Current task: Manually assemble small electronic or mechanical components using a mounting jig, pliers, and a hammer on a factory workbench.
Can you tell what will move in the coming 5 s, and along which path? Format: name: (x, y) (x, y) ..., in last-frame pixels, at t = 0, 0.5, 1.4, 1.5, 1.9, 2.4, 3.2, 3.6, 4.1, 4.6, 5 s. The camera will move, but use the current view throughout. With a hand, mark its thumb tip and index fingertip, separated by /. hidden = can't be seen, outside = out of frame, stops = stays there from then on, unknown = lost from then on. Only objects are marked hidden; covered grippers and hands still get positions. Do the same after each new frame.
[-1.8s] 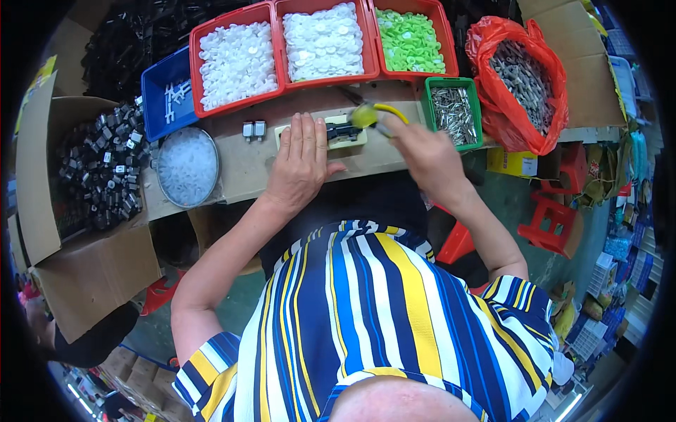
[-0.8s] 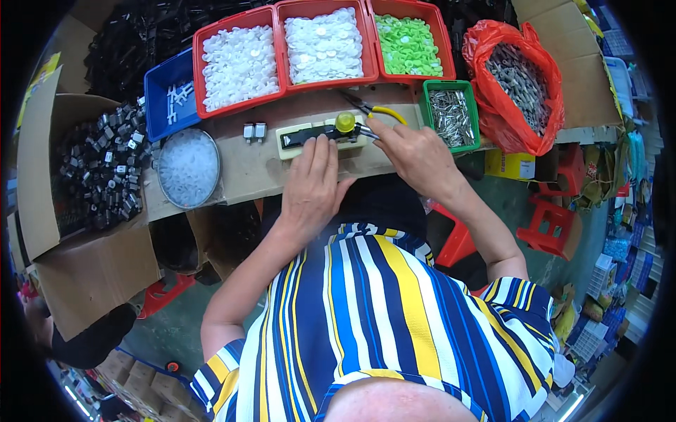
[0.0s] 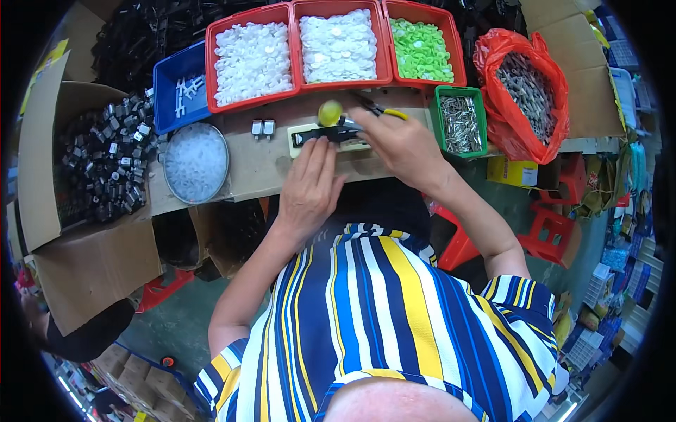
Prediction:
small mallet with yellow head and black handle: (389, 142) (417, 163) (458, 93) (467, 89) (463, 78) stops
yellow-handled pliers: (384, 112) (384, 112) (384, 112) (384, 112) (384, 112) (384, 112) (384, 112) (384, 115) (384, 117) (385, 138) (388, 136)
long black plastic gearbox assembly: (328, 134) (328, 134) (342, 134) (345, 133) (295, 110) (269, 130) (290, 150) (281, 130) (285, 142) (360, 138) (341, 140)
left hand: (337, 177)/(331, 146) (329, 166)/(327, 140) (333, 149)/(335, 122) (334, 146)/(339, 118) (308, 117)/(295, 98) (270, 132)/(260, 118) (301, 145)/(291, 152) (232, 111)/(263, 118) (237, 117)/(273, 118) (358, 135)/(368, 133) (350, 142)/(349, 138)
right hand: (365, 138)/(359, 113) (386, 155)/(376, 128) (434, 81)/(435, 72) (442, 71)/(443, 62) (498, 346)/(541, 281) (482, 320)/(518, 286) (456, 218)/(471, 203) (387, 130)/(388, 117) (400, 126)/(400, 125) (394, 167)/(379, 172) (400, 159)/(377, 140)

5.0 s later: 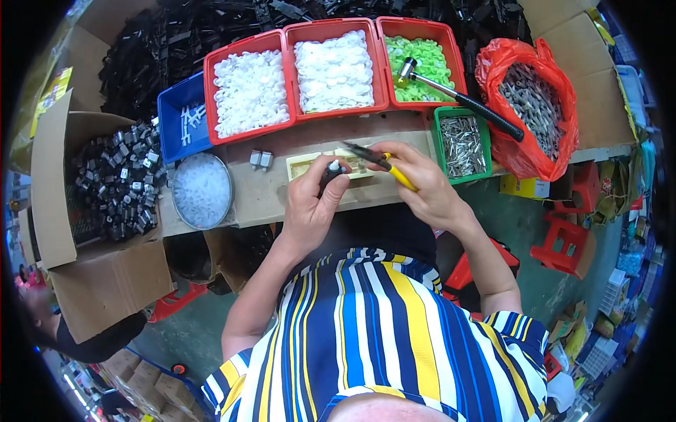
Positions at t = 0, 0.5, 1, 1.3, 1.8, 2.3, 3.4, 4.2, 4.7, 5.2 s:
yellow-handled pliers: (387, 164) (376, 176) (382, 204) (369, 200) (373, 196) (389, 148) (384, 135) stops
long black plastic gearbox assembly: (331, 177) (335, 182) (334, 224) (320, 225) (328, 205) hidden hidden hidden hidden hidden
small silver motor: (256, 158) (256, 158) (256, 158) (256, 158) (256, 158) (256, 158) hidden (258, 172) (260, 175) (267, 165)
left hand: (345, 174)/(346, 167) (350, 185)/(344, 179) (342, 210)/(344, 235) (324, 211)/(332, 230) (345, 213)/(338, 195) (267, 245)/(257, 234) (280, 177)/(277, 154) (270, 181)/(258, 144) (268, 180)/(250, 151) (281, 176)/(259, 146)
right hand: (400, 186)/(376, 168) (396, 190)/(382, 178) (392, 212)/(392, 206) (388, 214)/(379, 205) (391, 208)/(376, 195) (399, 169)/(393, 154) (263, 14)/(265, 12) (344, 155)/(338, 147) (328, 163)/(321, 153) (282, 167)/(278, 155)

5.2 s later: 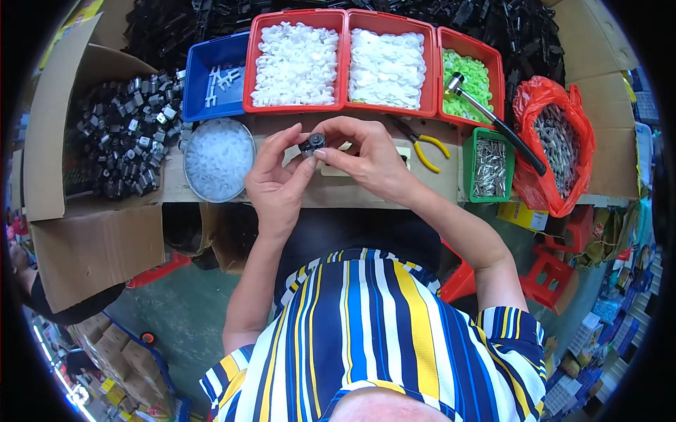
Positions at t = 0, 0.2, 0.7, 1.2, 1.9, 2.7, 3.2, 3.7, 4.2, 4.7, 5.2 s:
small silver motor: (317, 141) (333, 140) (338, 153) (339, 158) stops
red plastic bag of metal parts: (552, 143) (552, 143) (552, 143) (552, 143) (552, 143) (552, 143) (537, 138) (534, 126) (556, 140) stops
small white plastic gear: hidden hidden hidden hidden hidden hidden (278, 84) (304, 80) (338, 128) (379, 166) (377, 164)
left hand: (315, 160)/(298, 123) (315, 160)/(305, 125) (310, 157)/(311, 140) (331, 159)/(328, 151) (328, 126)/(325, 119) (315, 76)/(316, 68) (297, 76)/(294, 74) (326, 75)/(323, 72) (332, 123)/(333, 121) (368, 162)/(369, 158) (364, 163)/(366, 158)
right hand: (319, 151)/(315, 138) (336, 153)/(332, 133) (344, 163)/(344, 144) (343, 165)/(343, 152) (491, 166)/(492, 163) (529, 182)/(533, 182) (561, 198)/(559, 197) (563, 164)/(563, 165) (558, 199)/(559, 200) (396, 174)/(399, 166) (392, 173)/(393, 166)

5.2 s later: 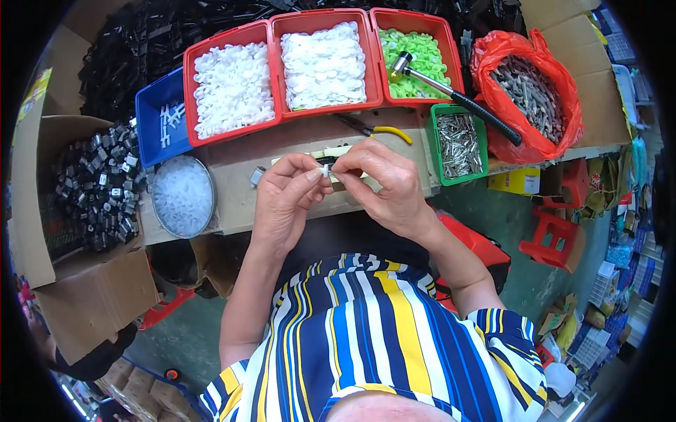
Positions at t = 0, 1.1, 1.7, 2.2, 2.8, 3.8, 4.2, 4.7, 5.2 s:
small white plastic gear: (325, 170) (325, 176) (314, 173) (305, 170) hidden (303, 168) (303, 168) hidden hidden
small white plastic gear: hidden hidden hidden hidden hidden hidden hidden (351, 124) (362, 140)
thin metal axle pin: (330, 171) (328, 176) (314, 176) (309, 171) hidden hidden hidden hidden hidden
left hand: (314, 171)/(316, 165) (317, 181)/(311, 167) (304, 188)/(297, 168) (308, 193)/(307, 174) (308, 168)/(307, 155) (300, 76)/(303, 70) (303, 78)/(304, 69) (341, 122)/(345, 118) (351, 141)/(356, 134)
right hand: (345, 175)/(342, 168) (338, 178)/(338, 170) (325, 171)/(324, 164) (318, 167)/(318, 161) (430, 137)/(432, 131) (451, 139)/(453, 135) (449, 132)/(451, 129) (456, 135)/(459, 132) (369, 153)/(377, 142)

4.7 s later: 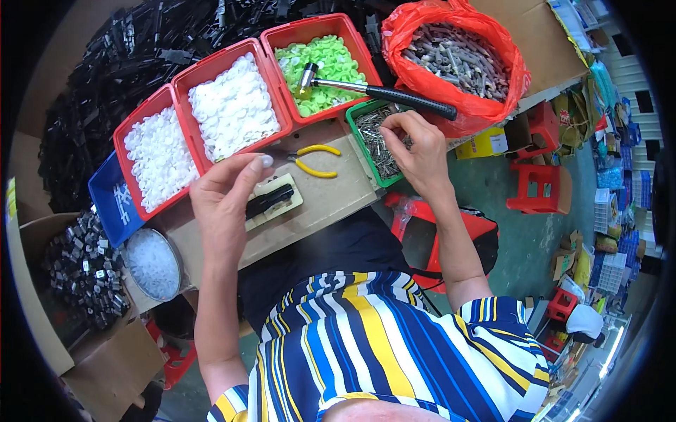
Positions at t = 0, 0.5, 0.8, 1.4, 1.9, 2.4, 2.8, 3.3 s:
small white plastic gear: (266, 160) (279, 174) (277, 178) (283, 176) (281, 187) (268, 185) (249, 209) (253, 210)
thin metal axle pin: hidden (281, 174) (277, 178) (285, 178) (276, 183) (261, 199) (251, 210) (255, 211)
left hand: (254, 163)/(260, 156) (270, 178)/(275, 168) (268, 182)/(273, 171) (276, 183)/(278, 172) (274, 195)/(277, 185) (262, 208)/(262, 202) (246, 233)/(237, 224) (260, 234)/(254, 218)
right hand: (383, 131)/(385, 127) (289, 185)/(290, 173) (287, 188)/(286, 179) (293, 188)/(292, 180) (288, 184)/(286, 175) (278, 194)/(275, 185) (263, 208)/(261, 203) (265, 209)/(262, 203)

